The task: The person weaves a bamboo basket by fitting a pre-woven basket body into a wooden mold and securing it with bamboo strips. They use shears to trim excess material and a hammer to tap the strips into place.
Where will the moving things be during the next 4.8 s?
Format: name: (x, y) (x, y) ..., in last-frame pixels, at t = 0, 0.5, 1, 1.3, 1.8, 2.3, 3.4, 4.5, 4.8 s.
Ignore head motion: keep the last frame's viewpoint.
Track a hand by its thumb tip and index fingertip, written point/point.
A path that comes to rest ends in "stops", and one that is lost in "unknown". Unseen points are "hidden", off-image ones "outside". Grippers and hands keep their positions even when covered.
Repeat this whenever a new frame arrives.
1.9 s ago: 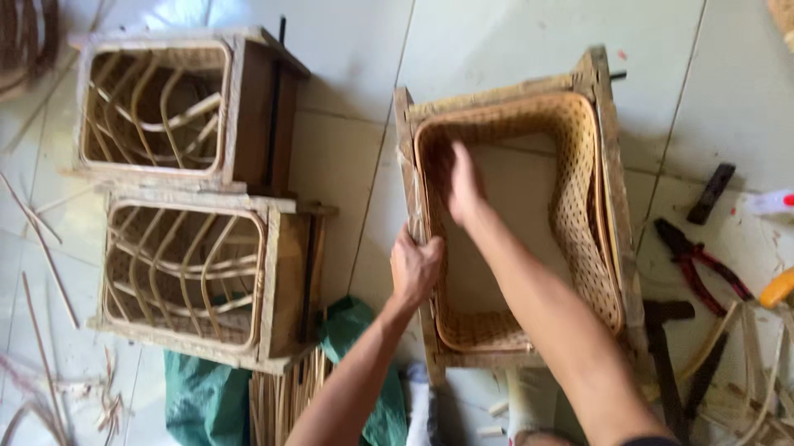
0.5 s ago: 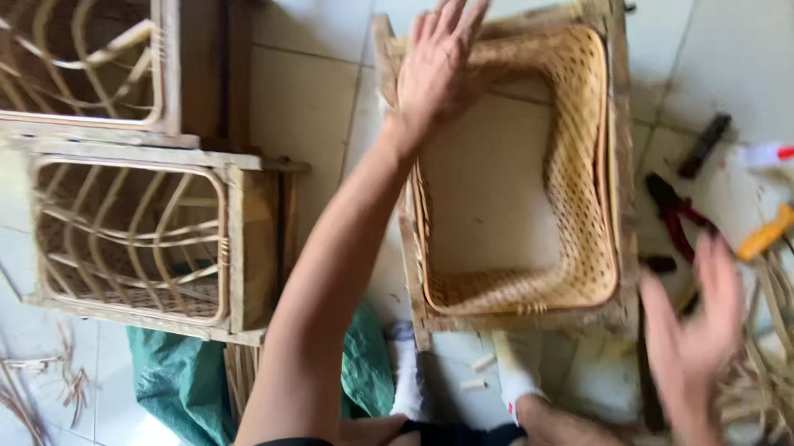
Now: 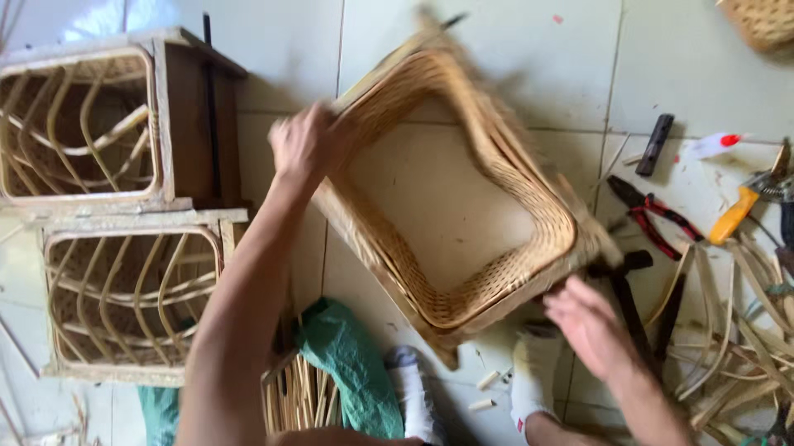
wooden mold with woven basket body: (447, 192) (479, 198) (452, 235) (457, 221) (436, 215) (470, 198) stops
green-handled scissors: hidden hidden hidden hidden hidden hidden outside (651, 365) (611, 327)
left hand: (352, 121)/(333, 123) (382, 286)/(367, 239) (436, 312)/(429, 283) (437, 312)/(426, 280) (413, 303)/(412, 271) (415, 299)/(418, 269) (401, 304)/(384, 268) (440, 300)/(439, 270) (433, 295)/(428, 267)
right hand: (567, 300)/(562, 286) (520, 271)/(550, 203) (490, 318)/(476, 277) (493, 310)/(480, 277) (532, 164)/(542, 104) (625, 322)/(627, 308) (694, 303)/(692, 292) outside (594, 346)/(621, 309)

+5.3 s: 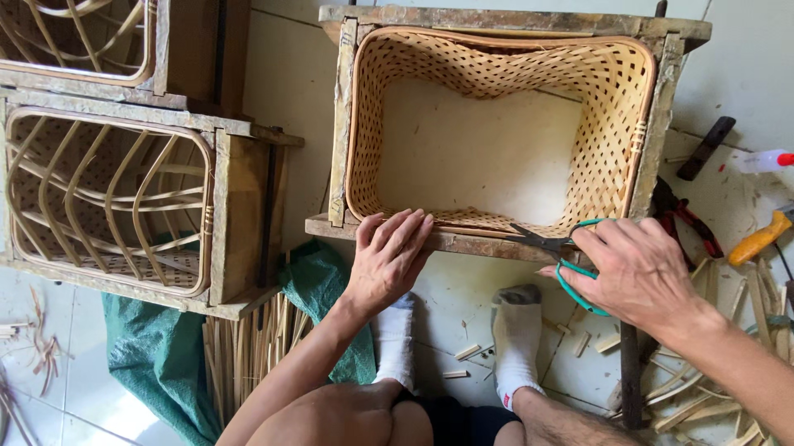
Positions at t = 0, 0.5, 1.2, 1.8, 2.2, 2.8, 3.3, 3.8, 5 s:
green-handled scissors: (571, 251) (564, 247) (543, 244) (530, 243) (531, 240) (507, 242) (493, 239) (487, 235) (642, 229)
left hand: (426, 251)/(429, 218) (425, 251)/(428, 218) (426, 254)/(428, 224) (401, 258)/(399, 226) (396, 258)/(396, 226) (396, 258)/(396, 227) (394, 254)/(399, 226) (376, 256)/(361, 220) (408, 267)/(394, 219)
right hand: (551, 277)/(578, 240) (547, 269)/(580, 248) (528, 268)/(557, 235) (520, 271)/(549, 237) (526, 268)/(554, 240) (508, 273)/(533, 242) (489, 268)/(512, 227) (489, 260)/(510, 220) (585, 235)/(618, 217)

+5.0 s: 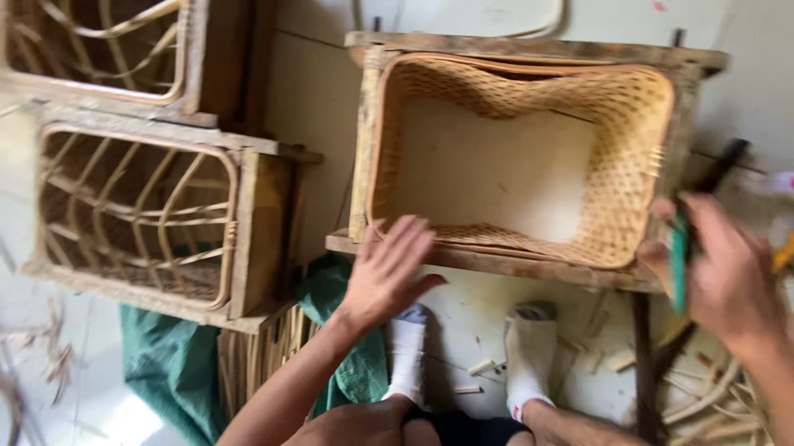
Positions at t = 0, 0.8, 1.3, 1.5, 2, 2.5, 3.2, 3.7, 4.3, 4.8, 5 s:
green-handled scissors: (680, 254) (618, 341) stops
rectangular bamboo hoop: (509, 25) (509, 25) outside outside (626, 176) (557, 150) (535, 145) (535, 148) (532, 134) (529, 140) (532, 127)
left hand: (439, 277)/(430, 230) (411, 127)/(366, 70) (405, 173)/(362, 125) (429, 180)/(385, 128) (499, 229)/(476, 229) (454, 194)/(444, 195) (546, 113)/(560, 99) (538, 114)/(543, 107) (528, 102)/(558, 72) (566, 121)/(586, 70) (553, 110)/(577, 68)
right hand: (619, 256)/(652, 241) (703, 81)/(712, 67) outside outside (725, 267)/(734, 258) (662, 196)/(669, 209) (660, 190)/(655, 213) (650, 148)/(704, 142) (647, 184)/(726, 150) (594, 154)/(638, 88) (597, 152)/(636, 81)

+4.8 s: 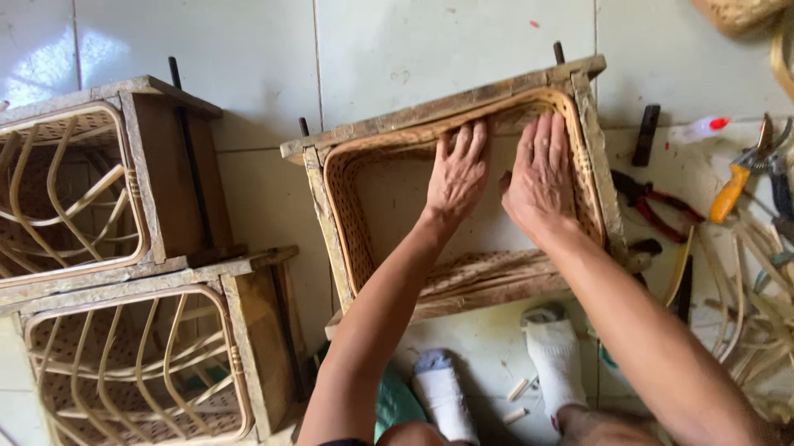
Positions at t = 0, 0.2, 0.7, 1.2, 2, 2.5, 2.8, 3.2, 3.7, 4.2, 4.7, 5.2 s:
rectangular bamboo hoop: (462, 198) (459, 187) (467, 209) (462, 214) (448, 217) stops
dark-bladed knife with long wooden handle: (684, 295) (684, 295) (684, 295) (684, 295) (684, 295) (684, 295) (684, 295) (670, 318) (754, 311) (578, 330) (556, 332) (718, 282)
left hand: (489, 164)/(485, 119) (473, 159)/(477, 121) (392, 286)/(390, 274) (397, 288)/(394, 283) (436, 341)/(431, 309) (430, 331)/(436, 293) (458, 324)/(456, 277) (473, 321)/(468, 286) (464, 313)/(464, 288) (466, 308)/(462, 296) (477, 325)/(468, 278) (481, 321)/(476, 280)
right hand: (526, 179)/(535, 117) (527, 179)/(530, 114) (430, 280)/(440, 272) (422, 286)/(440, 279) (449, 317)/(447, 317) (449, 167)/(443, 161) (784, 265)/(780, 252) (646, 332)/(665, 320) (735, 324)/(739, 319) (606, 327)/(553, 284) (596, 322)/(543, 291) (727, 302)/(679, 261)

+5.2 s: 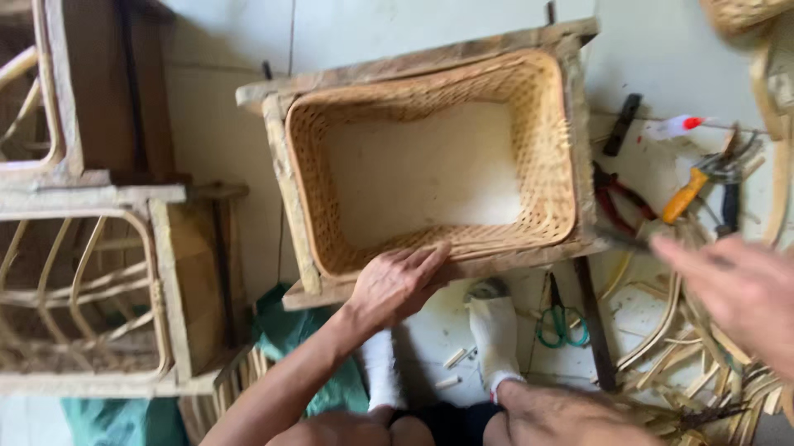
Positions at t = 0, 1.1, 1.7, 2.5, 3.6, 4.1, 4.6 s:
dark-bladed knife with long wooden handle: (695, 258) (638, 267) (432, 326) (405, 313) (522, 45) outside outside
left hand: (443, 286)/(444, 244) (465, 276)/(474, 253) (340, 298)/(344, 266) (350, 298)/(352, 268) (378, 225)/(349, 167) (402, 90)/(361, 60) (395, 89)/(363, 63)
right hand: (673, 286)/(639, 244) (664, 277)/(608, 242) (448, 340)/(405, 293) (410, 322)/(378, 285) (517, 67)/(516, 55) (444, 34)/(455, 30) (434, 19)/(447, 17)

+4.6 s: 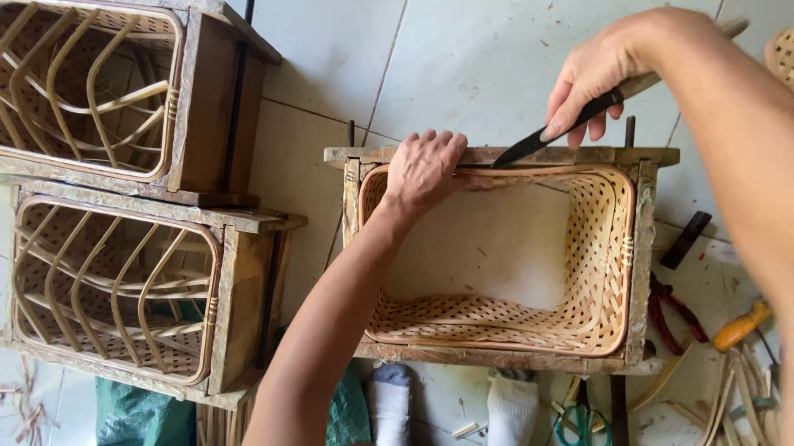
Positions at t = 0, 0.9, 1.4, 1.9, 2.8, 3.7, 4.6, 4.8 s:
dark-bladed knife with long wooden handle: (614, 97) (749, 335) outside stops
left hand: (483, 179)/(459, 146) (498, 176)/(481, 137) (374, 240)/(335, 216) (373, 238)/(349, 230) (366, 264)/(325, 235) (373, 239)/(331, 209) (478, 360)/(464, 338) (476, 362)/(468, 336)
right hand: (544, 138)/(554, 134) (747, 309)/(758, 324) (625, 275)/(664, 247) (452, 175)/(472, 153) outside (671, 261)/(721, 220) (509, 363)/(503, 329) (506, 351)/(500, 328)

